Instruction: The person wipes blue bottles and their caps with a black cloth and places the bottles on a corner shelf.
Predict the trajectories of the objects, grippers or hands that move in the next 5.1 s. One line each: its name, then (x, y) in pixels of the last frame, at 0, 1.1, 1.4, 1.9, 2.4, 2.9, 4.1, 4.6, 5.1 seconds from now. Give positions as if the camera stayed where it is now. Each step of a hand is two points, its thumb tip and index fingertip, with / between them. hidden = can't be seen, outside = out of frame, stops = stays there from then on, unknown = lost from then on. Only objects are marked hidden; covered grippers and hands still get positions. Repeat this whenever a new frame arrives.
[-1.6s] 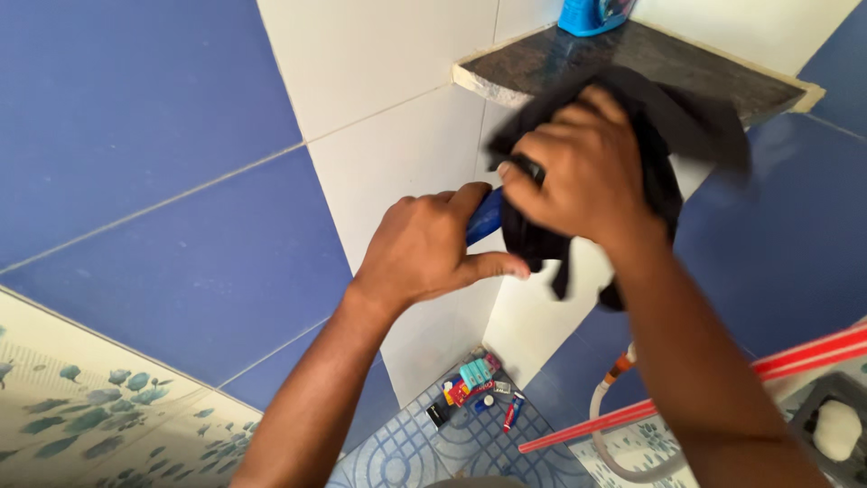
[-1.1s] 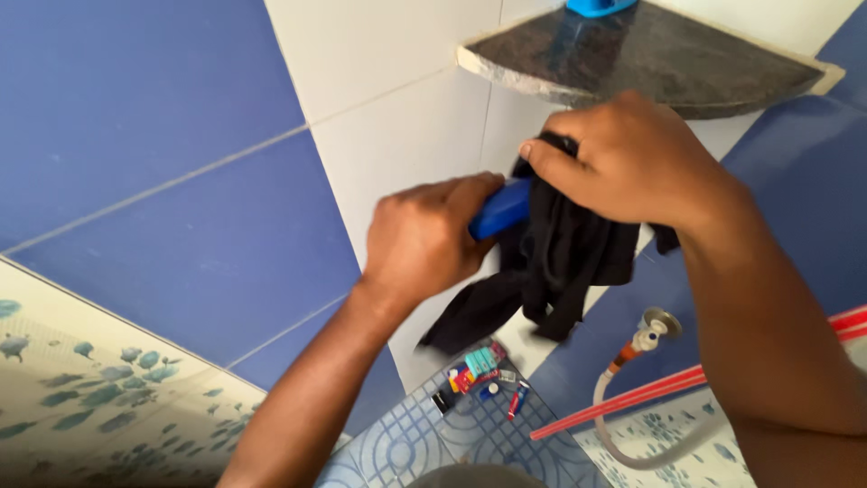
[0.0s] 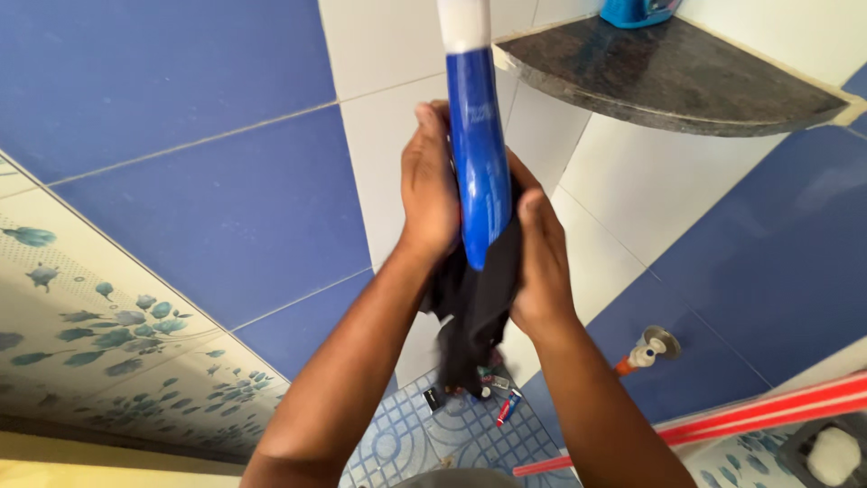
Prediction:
black cloth: (477, 301) (507, 235) (475, 274) (461, 294) (452, 308) (478, 318) (456, 235) (458, 309) (494, 286)
blue Ujala bottle with white cap: (478, 136) (576, 63) (487, 125) (461, 184) (463, 182) (471, 202) (441, 175) (450, 201) (483, 236)
left hand: (430, 114)/(480, 124) (540, 54)/(554, 28) (514, 162)/(522, 88) (459, 206)/(495, 156) (483, 202)/(492, 159) (496, 208)/(488, 166) (433, 184)/(457, 149) (452, 200)/(448, 146) (477, 221)/(478, 185)
right hand: (545, 189)/(500, 159) (670, 104)/(585, 90) (566, 146)/(529, 153) (543, 182)/(513, 185) (509, 221)/(510, 208) (527, 210)/(499, 215) (446, 240)/(486, 184) (523, 203)/(507, 213) (520, 181)/(501, 174)

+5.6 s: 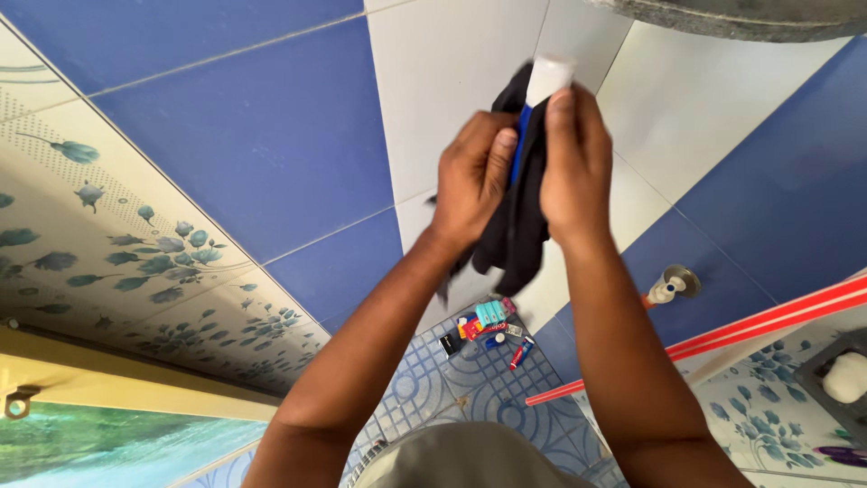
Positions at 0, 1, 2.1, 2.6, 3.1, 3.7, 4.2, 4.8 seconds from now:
black cloth: (519, 210) (522, 165) (566, 86) (488, 196) (477, 247) (508, 258) (535, 235) (461, 281)
blue Ujala bottle with white cap: (523, 142) (539, 94) (552, 151) (476, 81) (500, 105) (510, 132) (487, 160) (503, 166)
left hand: (507, 126)/(513, 123) (498, 115)/(526, 75) (551, 189)/(542, 129) (487, 95)/(476, 54) (493, 96)/(494, 58) (470, 117)/(473, 77) (500, 132)/(503, 121) (495, 147)/(508, 124)
right hand: (563, 105)/(535, 100) (530, 101)/(578, 50) (640, 41)/(655, 36) (501, 168)/(524, 116) (541, 171)/(540, 117) (627, 147)/(556, 127) (596, 129)/(530, 120) (534, 139)/(527, 151)

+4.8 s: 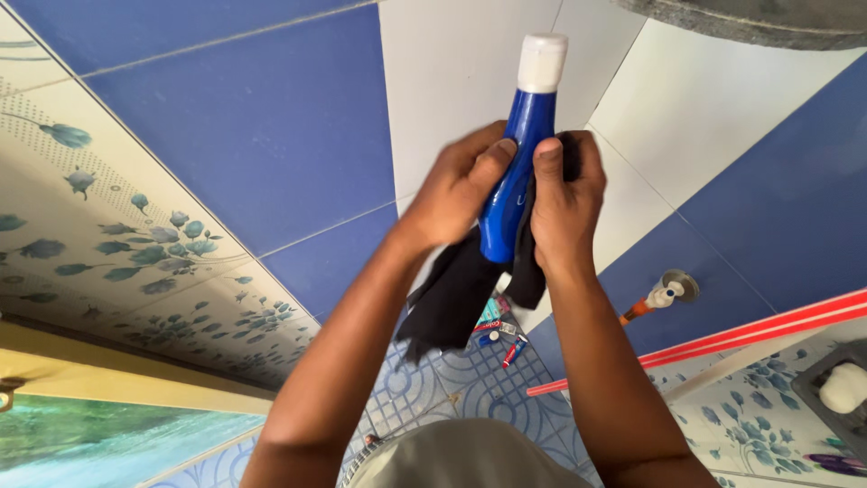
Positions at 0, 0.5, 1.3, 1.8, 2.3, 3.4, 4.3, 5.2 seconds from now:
black cloth: (467, 285) (570, 132) (548, 182) (529, 220) (521, 174) (537, 228) (514, 173) (496, 192)
blue Ujala bottle with white cap: (518, 169) (528, 180) (530, 222) (509, 182) (494, 208) (507, 234) (501, 248) (492, 178)
left hand: (511, 149)/(524, 126) (533, 216)/(513, 121) (530, 261)/(541, 219) (498, 213)/(494, 161) (491, 213)/(493, 161) (505, 264)/(514, 233) (511, 229)/(510, 189) (497, 185)/(503, 144)
right hand: (551, 143)/(542, 154) (531, 117)/(579, 71) (548, 135)/(581, 131) (528, 114)/(560, 105) (540, 117)/(558, 99) (557, 153)/(557, 174) (515, 151)/(579, 104) (520, 165)/(540, 122)

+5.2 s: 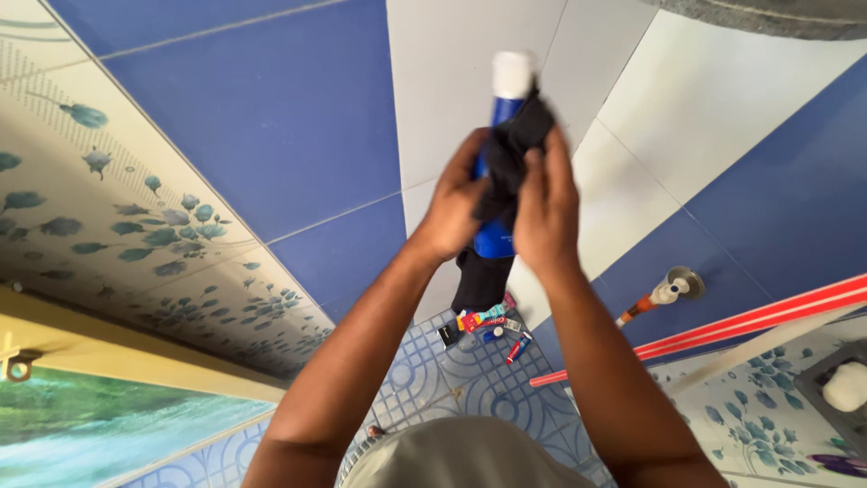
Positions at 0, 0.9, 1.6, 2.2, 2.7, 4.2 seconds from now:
black cloth: (504, 183) (492, 242) (506, 221) (487, 255) (552, 199) (551, 164)
blue Ujala bottle with white cap: (500, 169) (481, 132) (483, 108) (471, 130) (490, 147) (521, 171)
left hand: (505, 177)/(512, 136) (437, 91)/(486, 81) (478, 91)/(477, 71) (487, 101)/(461, 78) (504, 123)/(470, 103) (559, 248)/(507, 103)
right hand: (529, 157)/(550, 114) (546, 215)/(529, 186) (526, 207)/(550, 165) (550, 183)/(533, 168) (593, 168)/(580, 150) (535, 160)/(533, 133)

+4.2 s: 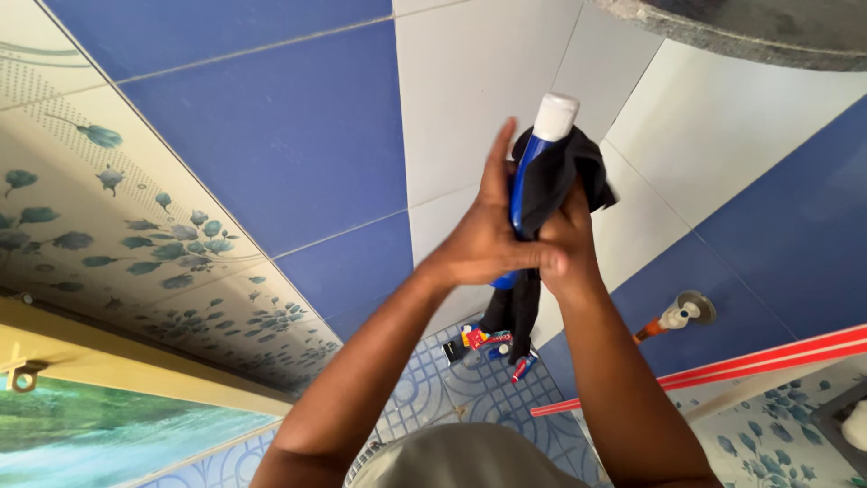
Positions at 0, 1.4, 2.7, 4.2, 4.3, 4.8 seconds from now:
black cloth: (555, 183) (539, 254) (581, 318) (445, 274) (416, 284) (447, 376)
blue Ujala bottle with white cap: (526, 190) (481, 156) hidden hidden hidden hidden
blue Ujala bottle with white cap: (499, 351) (499, 351) (499, 351) (499, 351) (499, 351) (572, 229)
left hand: (563, 266)/(512, 124) (510, 190)/(476, 138) unknown
right hand: (540, 179)/(538, 152) (516, 239)/(525, 210) (583, 275)/(576, 280) (530, 261)/(529, 268) (541, 263)/(544, 266) (573, 234)/(585, 221)

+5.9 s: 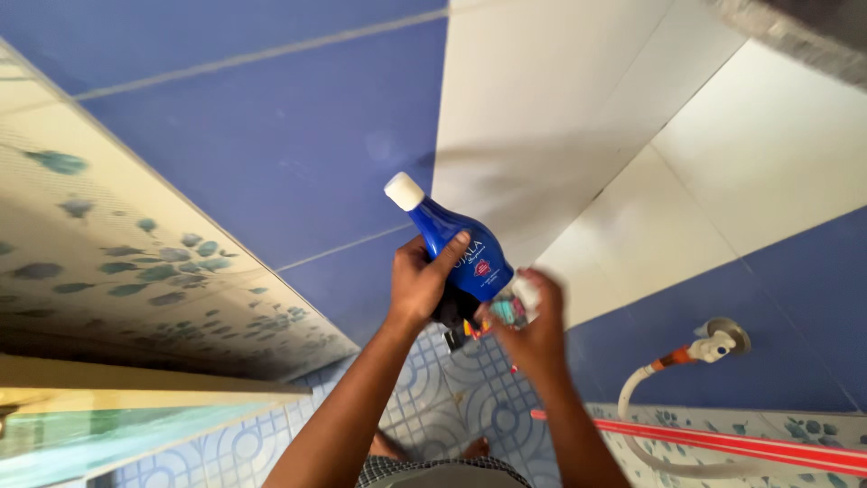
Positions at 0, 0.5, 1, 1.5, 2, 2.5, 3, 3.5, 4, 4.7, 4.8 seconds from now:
black cloth: (454, 306) (516, 313) (494, 199) (477, 162) (496, 157) (491, 214) (481, 241) (465, 249) (459, 205) (474, 219) (464, 214)
blue Ujala bottle with white cap: (458, 247) (450, 244) (448, 199) (444, 133) (466, 140) (472, 159) (464, 162) (438, 162) (421, 161) (404, 170) (414, 171)
left hand: (464, 236)/(463, 242) (456, 234)/(454, 236) (434, 189)/(479, 190) (420, 127)/(463, 122) (447, 129)/(505, 145) (444, 129)/(503, 131) (429, 123)/(492, 124) (413, 132)/(468, 132) (389, 131)/(453, 137) (360, 129)/(438, 123) (381, 137)/(452, 141)
right hand: (489, 304)/(525, 269) (568, 291)/(553, 282) (450, 241)/(475, 184) (447, 177)/(495, 133) (466, 183)/(507, 149) (513, 174)/(541, 147) (510, 173)/(516, 143) (472, 193)/(499, 158) (457, 191)/(471, 148) (453, 245)/(484, 203) (441, 233)/(469, 194)

